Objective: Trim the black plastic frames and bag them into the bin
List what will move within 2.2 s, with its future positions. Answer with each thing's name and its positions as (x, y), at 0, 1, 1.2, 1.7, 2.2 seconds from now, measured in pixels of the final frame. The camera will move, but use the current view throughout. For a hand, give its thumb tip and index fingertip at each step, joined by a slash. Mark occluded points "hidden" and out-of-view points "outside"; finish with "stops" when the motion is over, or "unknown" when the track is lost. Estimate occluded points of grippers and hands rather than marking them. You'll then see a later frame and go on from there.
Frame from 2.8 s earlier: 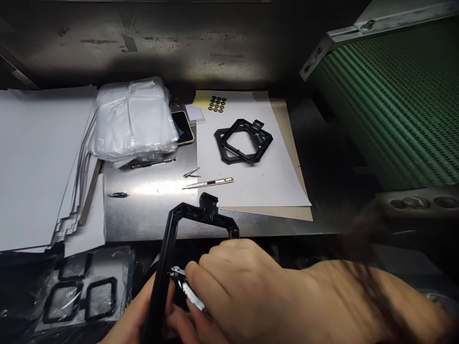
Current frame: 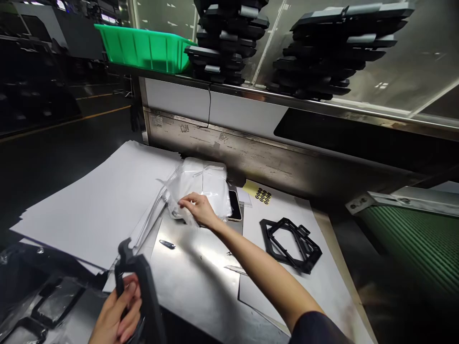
black plastic frame: hidden (181, 224) (176, 231) (192, 256) (181, 257)
clear plastic bag: (183, 205) (199, 200) (196, 195) (185, 194) (191, 201)
right hand: (179, 201)/(180, 202) (220, 179)/(215, 178) (222, 181)/(217, 181) (201, 192)/(198, 195) (190, 236)/(190, 235)

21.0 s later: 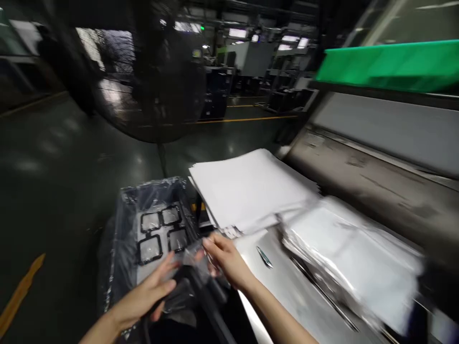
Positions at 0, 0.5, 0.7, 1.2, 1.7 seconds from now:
black plastic frame: (188, 308) (174, 271) (168, 271) (151, 322) (156, 286)
clear plastic bag: (192, 277) (190, 281) (189, 282) (187, 285) (158, 284)
left hand: (175, 276)/(175, 252) (167, 289)/(172, 274) (170, 285)/(174, 264) (153, 283)/(155, 274) (143, 278)/(140, 297)

